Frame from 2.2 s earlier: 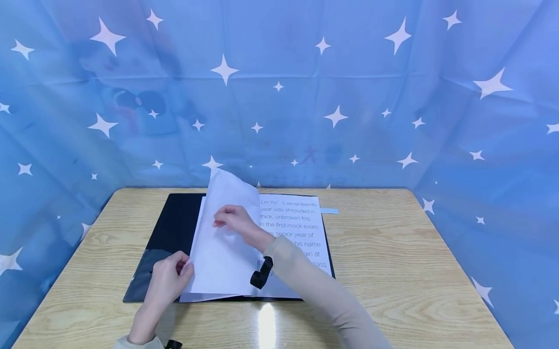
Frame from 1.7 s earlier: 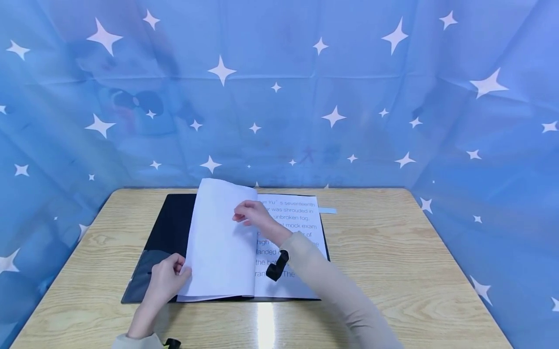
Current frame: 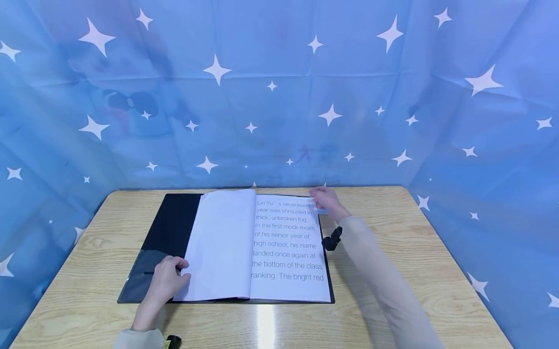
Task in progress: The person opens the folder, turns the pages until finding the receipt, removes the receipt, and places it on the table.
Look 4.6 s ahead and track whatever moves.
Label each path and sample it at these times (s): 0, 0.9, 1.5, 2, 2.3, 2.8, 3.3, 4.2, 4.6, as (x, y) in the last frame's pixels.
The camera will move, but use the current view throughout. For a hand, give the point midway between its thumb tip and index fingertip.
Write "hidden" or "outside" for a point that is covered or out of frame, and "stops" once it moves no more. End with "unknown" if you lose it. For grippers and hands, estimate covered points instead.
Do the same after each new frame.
white paper page: (287, 245) (288, 245) (288, 243) (288, 242) (287, 241) (285, 239) (279, 237) (258, 233) (244, 231)
right hand: (318, 192) (323, 190) (319, 195) (315, 201) (311, 205) (305, 207) (288, 202) (262, 195) (253, 194)

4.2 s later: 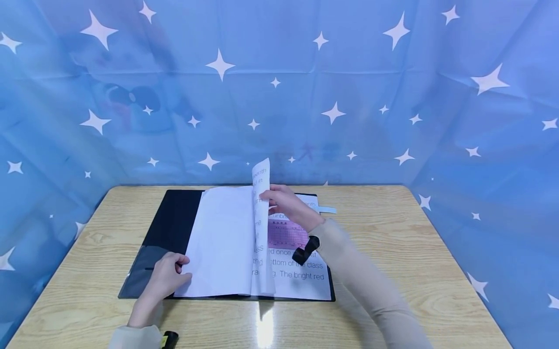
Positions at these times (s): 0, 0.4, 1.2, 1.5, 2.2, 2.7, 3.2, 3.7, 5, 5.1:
white paper page: (261, 231) (247, 229) (229, 235) (223, 239) stops
left hand: (194, 271) (194, 271) (194, 271) (189, 269) (192, 265) (185, 256) (191, 261) (190, 262) (190, 267) (190, 267)
right hand: (265, 193) (256, 191) (240, 194) (233, 198) (226, 204) (224, 207) (225, 208) (224, 208) (245, 208) (248, 208)

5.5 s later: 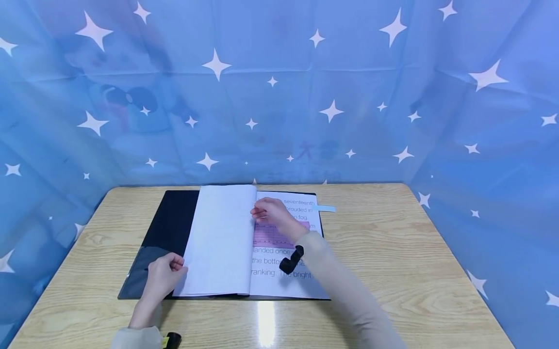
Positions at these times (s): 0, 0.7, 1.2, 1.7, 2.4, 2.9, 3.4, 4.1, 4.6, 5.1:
pink receipt: (280, 235) (280, 235) (280, 235) (280, 235) (281, 234) (281, 234) (282, 234) (285, 234) (292, 234) (303, 235)
right hand: (261, 206) (291, 208) (306, 215) (309, 222) (308, 228) (309, 230) (310, 224) (314, 223) (322, 224) (331, 224)

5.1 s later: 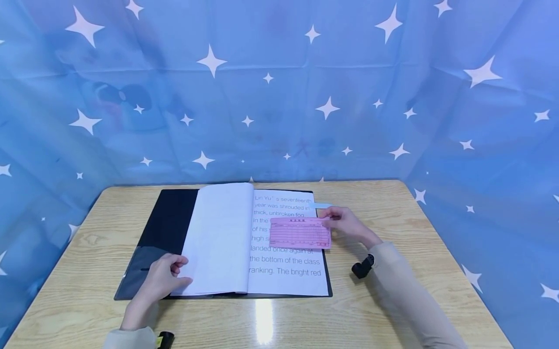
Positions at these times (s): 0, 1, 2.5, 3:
pink receipt: (300, 233) (324, 234) (359, 238) hidden
right hand: (328, 221) (354, 223) (385, 228) unknown

